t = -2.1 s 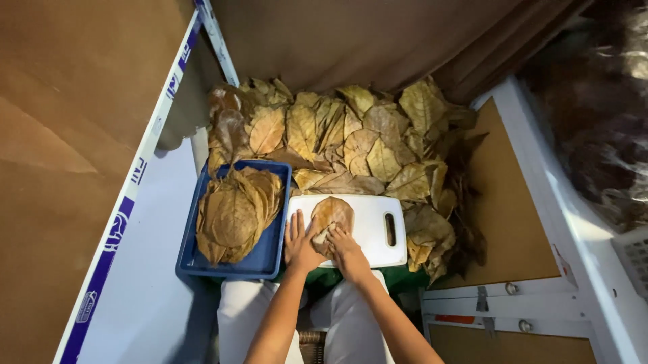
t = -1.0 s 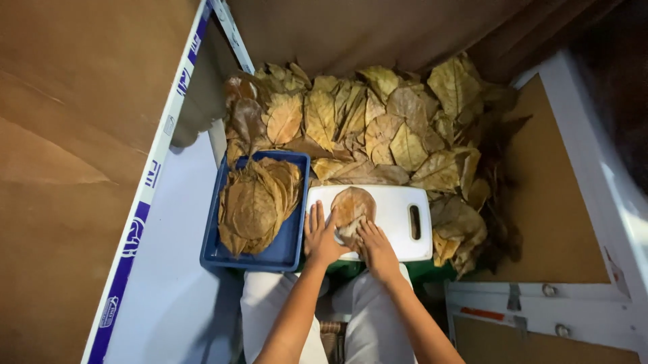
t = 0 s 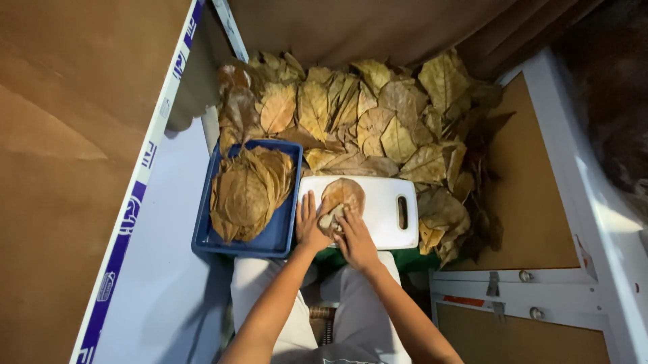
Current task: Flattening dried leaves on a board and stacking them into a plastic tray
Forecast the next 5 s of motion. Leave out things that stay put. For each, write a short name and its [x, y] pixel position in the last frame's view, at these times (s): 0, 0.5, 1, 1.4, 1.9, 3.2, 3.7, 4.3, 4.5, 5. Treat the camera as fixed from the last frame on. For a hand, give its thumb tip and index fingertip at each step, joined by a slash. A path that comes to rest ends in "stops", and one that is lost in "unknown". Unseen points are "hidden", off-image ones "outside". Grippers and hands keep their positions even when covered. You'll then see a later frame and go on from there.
orange-brown dried leaf: [342, 202] [338, 209] [342, 202] [336, 210] [342, 204] [337, 206] [338, 211] [340, 211] [331, 208] [250, 197]
stained wiping cloth: [334, 219] [344, 188] [332, 219] [340, 185] [335, 227] [394, 201] stops
left hand: [340, 238]/[325, 195] [348, 236]/[325, 197] [341, 232]/[325, 196] [347, 236]/[325, 196] [333, 235]/[324, 196] [338, 221]/[314, 193] [332, 209]/[312, 192] [334, 210]/[323, 199] [321, 207]/[317, 204] [245, 194]/[240, 174]
right hand: [334, 235]/[336, 214] [347, 199]/[353, 179] [336, 231]/[334, 214] [345, 190]/[345, 172] [342, 238]/[337, 222] [344, 215]/[359, 189] [346, 212]/[359, 189] [354, 211]/[353, 201] [347, 204]/[344, 184] [251, 202]/[246, 179]

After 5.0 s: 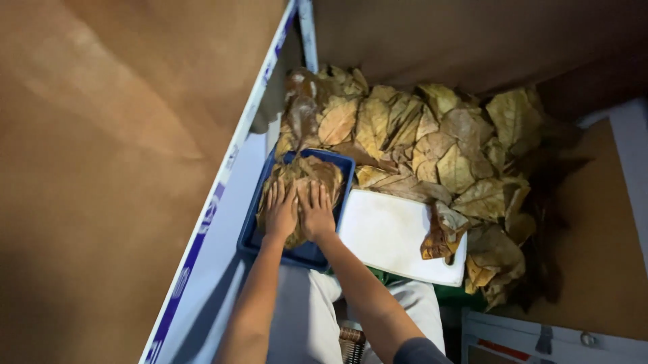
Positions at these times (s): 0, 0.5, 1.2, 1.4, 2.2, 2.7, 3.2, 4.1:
stained wiping cloth: [444, 232] [444, 232] [444, 232] [444, 232] [444, 232] [444, 232] [456, 225] [392, 227]
yellow pointed dried leaf: [455, 170] [455, 170] [455, 170] [455, 170] [455, 170] [452, 160] [392, 227] [380, 231]
left hand: [295, 201]/[294, 181] [296, 201]/[296, 183] [398, 227]/[392, 196] [413, 231]/[398, 199] [453, 170]/[450, 146] [450, 157]/[441, 157] [386, 228]/[382, 219] [388, 256]/[378, 228]
right hand: [300, 210]/[299, 187] [300, 209]/[300, 190] [431, 207]/[443, 184] [444, 187]/[464, 168] [465, 168]/[481, 154] [467, 167]/[481, 148] [426, 231]/[443, 212] [394, 243]/[387, 221]

